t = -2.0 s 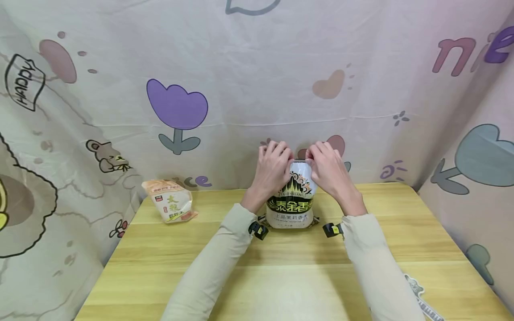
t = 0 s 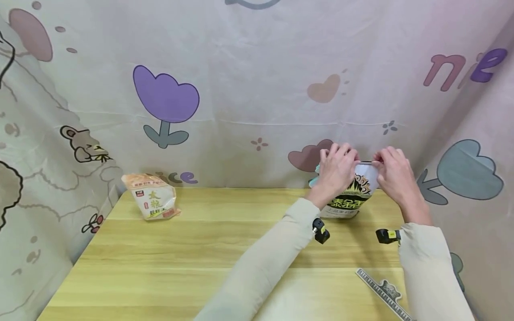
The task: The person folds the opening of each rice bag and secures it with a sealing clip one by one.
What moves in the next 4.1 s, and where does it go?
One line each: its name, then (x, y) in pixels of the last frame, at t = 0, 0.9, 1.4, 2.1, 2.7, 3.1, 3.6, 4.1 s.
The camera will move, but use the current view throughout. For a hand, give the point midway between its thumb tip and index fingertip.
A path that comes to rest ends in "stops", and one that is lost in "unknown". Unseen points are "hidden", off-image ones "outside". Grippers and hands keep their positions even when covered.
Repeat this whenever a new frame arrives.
left hand: (355, 161) (334, 165) (294, 182) (230, 202) (190, 195) (147, 189) (122, 185) (115, 182)
right hand: (374, 162) (367, 165) (343, 180) (301, 197) (263, 198) (226, 195) (180, 192) (151, 189)

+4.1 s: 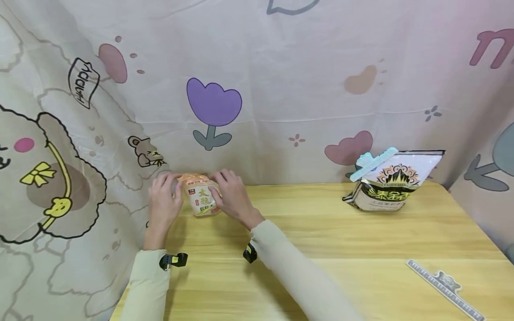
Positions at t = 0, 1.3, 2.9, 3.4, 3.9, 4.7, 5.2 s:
small orange and white rice bag: (200, 194) (193, 192) (251, 208) (278, 214) (301, 220) (307, 217) (308, 219)
left hand: (174, 180) (176, 179) (231, 194) unknown
right hand: (204, 185) (187, 181) (244, 195) (273, 199) unknown

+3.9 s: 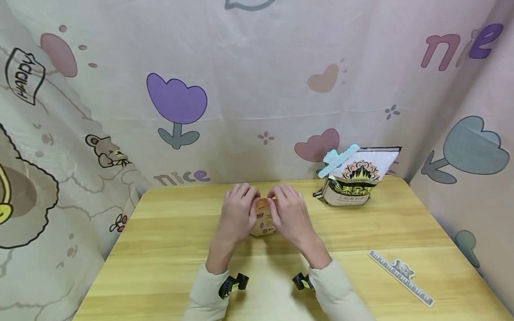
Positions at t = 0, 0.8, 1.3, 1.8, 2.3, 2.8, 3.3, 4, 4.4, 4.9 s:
small orange and white rice bag: (263, 218) (269, 217) (270, 218) stops
left hand: (252, 200) (262, 200) (260, 200) (262, 201) (272, 201) (270, 203) stops

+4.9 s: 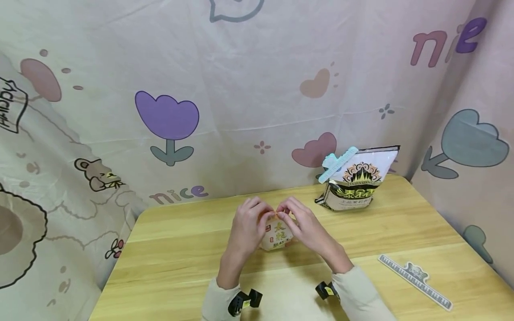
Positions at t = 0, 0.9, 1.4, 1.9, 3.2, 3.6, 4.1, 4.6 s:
white sealing clip: (414, 280) (414, 280) (414, 280) (414, 280) (414, 280) (414, 280) (414, 280) (404, 277)
right hand: (274, 216) (283, 218) (287, 221) (291, 224) (327, 238) (350, 248) (383, 258) (404, 268)

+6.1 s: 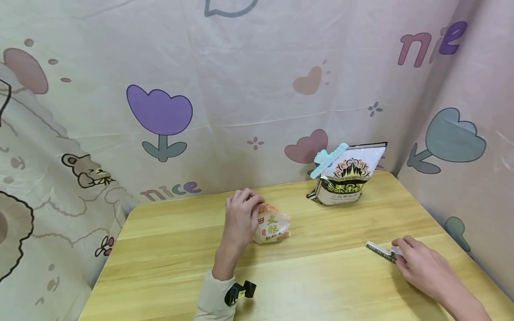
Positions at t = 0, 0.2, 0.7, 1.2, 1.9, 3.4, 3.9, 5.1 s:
white sealing clip: (393, 254) (389, 253) (377, 244) (363, 228) (339, 210) (304, 196) (295, 201) (287, 200)
left hand: (261, 206) (261, 206) (260, 206) (260, 205) (260, 205) (260, 204) (261, 205) (248, 204)
right hand: (393, 254) (391, 254) (378, 244) (357, 229) (335, 214) (298, 201) (291, 204) (281, 203)

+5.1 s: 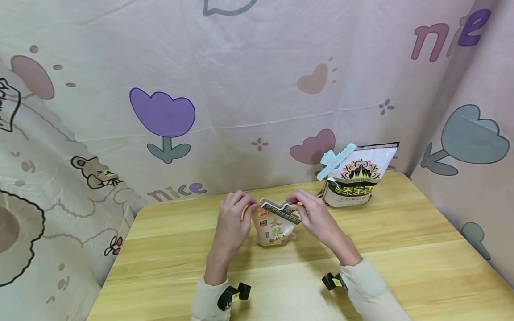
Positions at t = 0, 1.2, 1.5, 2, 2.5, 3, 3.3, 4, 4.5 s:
small orange and white rice bag: (274, 226) (274, 226) (274, 226) (273, 227) (267, 228) (268, 228) (271, 227) (278, 219) (285, 203)
white sealing clip: (282, 211) (278, 211) (278, 210) (275, 210) (264, 207) (261, 206) (262, 206) (275, 194) (279, 181)
left hand: (251, 207) (249, 205) (247, 205) (247, 205) (246, 205) (248, 206) (252, 205) (263, 191) (268, 179)
right hand: (284, 206) (279, 205) (279, 205) (275, 205) (261, 207) (260, 206) (264, 206) (276, 194) (280, 178)

